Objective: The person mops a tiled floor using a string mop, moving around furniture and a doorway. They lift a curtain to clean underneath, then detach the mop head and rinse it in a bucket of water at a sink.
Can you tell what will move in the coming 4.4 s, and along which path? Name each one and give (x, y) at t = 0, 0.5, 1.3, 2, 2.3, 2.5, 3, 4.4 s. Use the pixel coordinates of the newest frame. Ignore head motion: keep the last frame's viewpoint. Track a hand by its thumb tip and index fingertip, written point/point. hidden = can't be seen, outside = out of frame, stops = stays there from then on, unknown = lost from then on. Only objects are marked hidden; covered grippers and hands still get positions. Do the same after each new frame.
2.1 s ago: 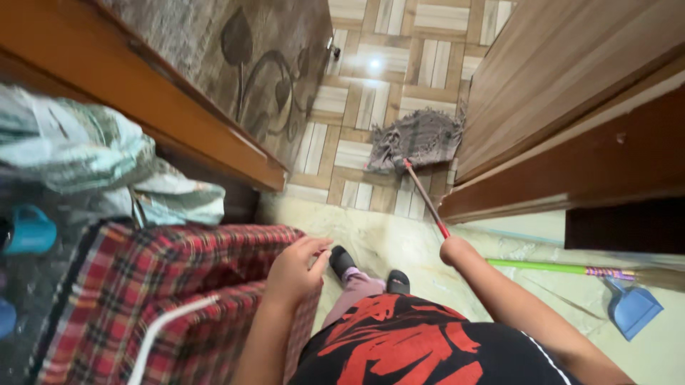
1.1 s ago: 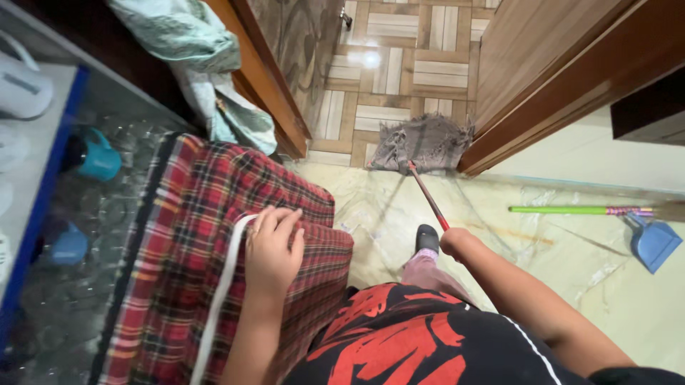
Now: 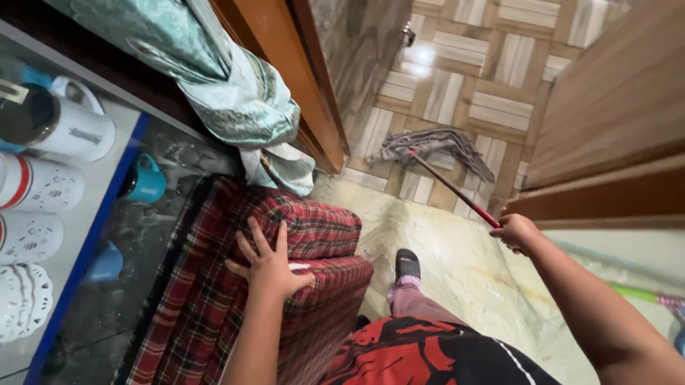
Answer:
red long-handled floor squeegee: (458, 194) (448, 128) (428, 194) (445, 278) (444, 267) (441, 264) (465, 229) (570, 206)
grey mop cloth: (433, 147) (447, 98) (410, 140) (414, 221) (420, 226) (423, 220) (435, 237) (491, 247)
left hand: (313, 278)/(282, 219) (314, 278)/(283, 222) (315, 272)/(282, 216) (378, 349)/(381, 320) (397, 346)/(398, 322) (402, 345)/(402, 321) (444, 280)/(435, 244) (420, 253)/(394, 235)
right hand: (490, 233)/(495, 230) (457, 162)/(470, 166) (481, 243)/(479, 231) (470, 322)/(464, 311) (441, 281)/(453, 278) (447, 290)/(446, 281) (465, 229)/(476, 214) (570, 168)/(571, 182)

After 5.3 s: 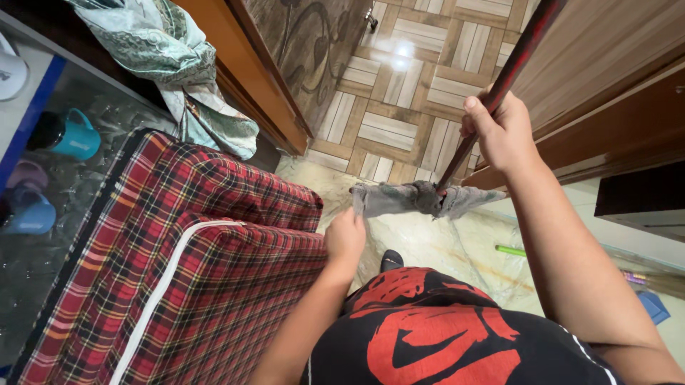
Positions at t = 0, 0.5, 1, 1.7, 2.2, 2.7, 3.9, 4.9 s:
red long-handled floor squeegee: (470, 140) (478, 150) (446, 126) (462, 162) (452, 177) (449, 191) (414, 26) (406, 103)
grey mop cloth: (420, 199) (400, 212) (423, 198) (374, 198) (411, 216) (365, 241) outside (391, 53)
left hand: (361, 214)/(355, 217) (308, 184)/(303, 188) (408, 176)/(387, 129) (444, 176)/(448, 170) (412, 205)/(400, 204) (314, 235)/(308, 234) (323, 117)/(318, 122) (307, 164)/(306, 168)
right hand: (468, 99)/(476, 111) (479, 109)/(484, 120) (425, 150)/(431, 149) (540, 152)/(533, 96) (486, 117)/(489, 145) (535, 115)/(531, 151) (420, 41)/(424, 38) (423, 143)/(424, 150)

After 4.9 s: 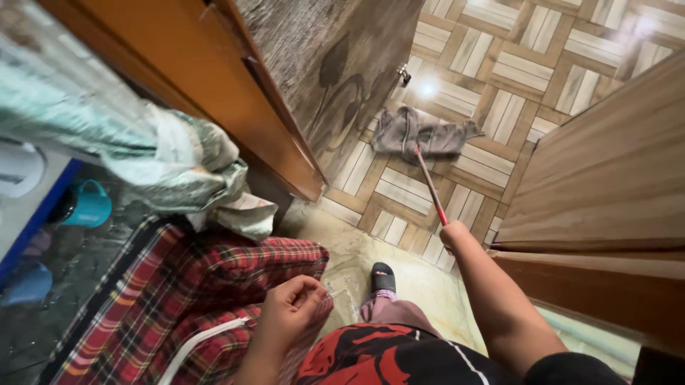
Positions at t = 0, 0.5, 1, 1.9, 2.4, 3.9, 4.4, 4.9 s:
red long-handled floor squeegee: (431, 188) (390, 268) (384, 297) outside outside outside outside outside
grey mop cloth: (423, 136) (364, 211) (350, 240) (426, 376) outside outside outside outside
left hand: (322, 293)/(320, 294) (266, 384)/(264, 383) outside outside outside outside outside outside
right hand: (444, 234)/(444, 240) (411, 311)/(412, 310) (414, 341)/(412, 333) outside outside outside outside outside

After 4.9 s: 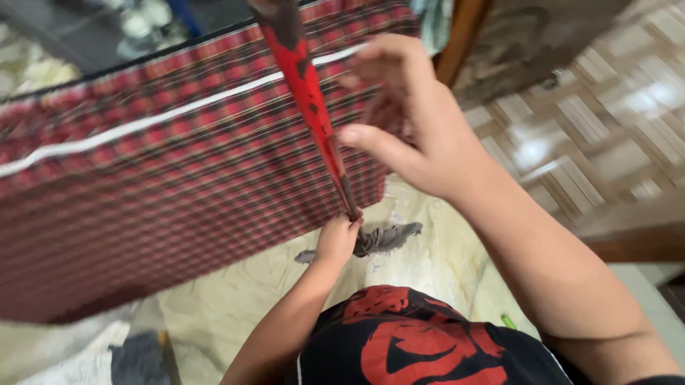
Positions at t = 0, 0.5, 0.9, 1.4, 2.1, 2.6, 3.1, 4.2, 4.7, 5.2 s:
red long-handled floor squeegee: (340, 176) (166, 245) (37, 284) outside outside outside outside outside outside outside
grey mop cloth: (370, 242) (226, 306) (107, 339) (4, 324) outside outside outside outside outside outside
left hand: (361, 220)/(360, 215) (192, 263)/(179, 254) (60, 292)/(43, 281) outside outside outside outside outside outside outside
right hand: (347, 135)/(373, 60) (262, 230)/(260, 206) (187, 262)/(186, 245) (109, 253)/(109, 245) outside outside outside outside outside outside

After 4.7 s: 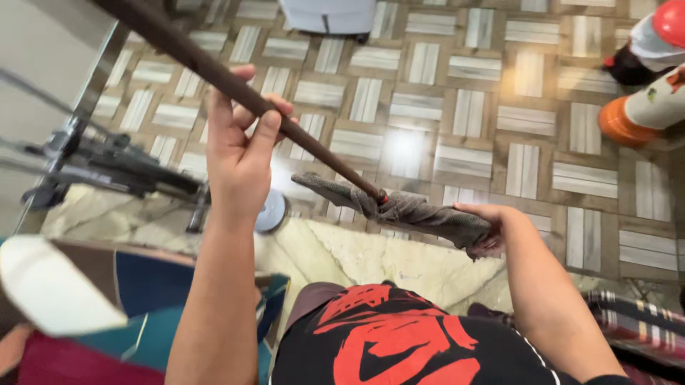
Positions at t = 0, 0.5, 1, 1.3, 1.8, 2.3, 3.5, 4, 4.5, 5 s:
red long-handled floor squeegee: (273, 118) (303, 14) outside outside outside outside outside outside outside outside
grey mop cloth: (407, 212) (381, 118) (428, 54) outside outside outside outside outside (659, 6) outside
left hand: (278, 115)/(252, 77) outside outside outside outside outside outside outside outside outside
right hand: (458, 206)/(464, 245) (467, 132)/(462, 144) (475, 100)/(486, 102) (499, 41)/(516, 37) outside outside outside outside outside outside

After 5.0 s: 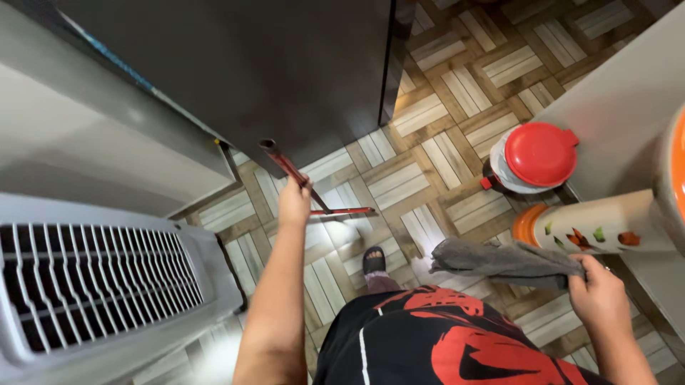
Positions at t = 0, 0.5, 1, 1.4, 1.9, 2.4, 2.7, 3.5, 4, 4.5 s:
red long-handled floor squeegee: (305, 185) (314, 167) (303, 154) (292, 150) (290, 160) stops
grey mop cloth: (507, 263) (495, 229) (478, 197) (452, 149) (483, 135) outside outside outside outside outside
left hand: (310, 181)/(303, 176) (313, 154)/(307, 149) (296, 124)/(292, 125) (283, 111)/(271, 114) (372, 141)/(348, 113) (572, 186)/(578, 172) outside outside outside outside
right hand: (573, 271)/(574, 258) (551, 247)/(553, 238) (527, 202)/(527, 188) (505, 153)/(506, 142) (540, 130)/(539, 117) outside outside outside outside outside

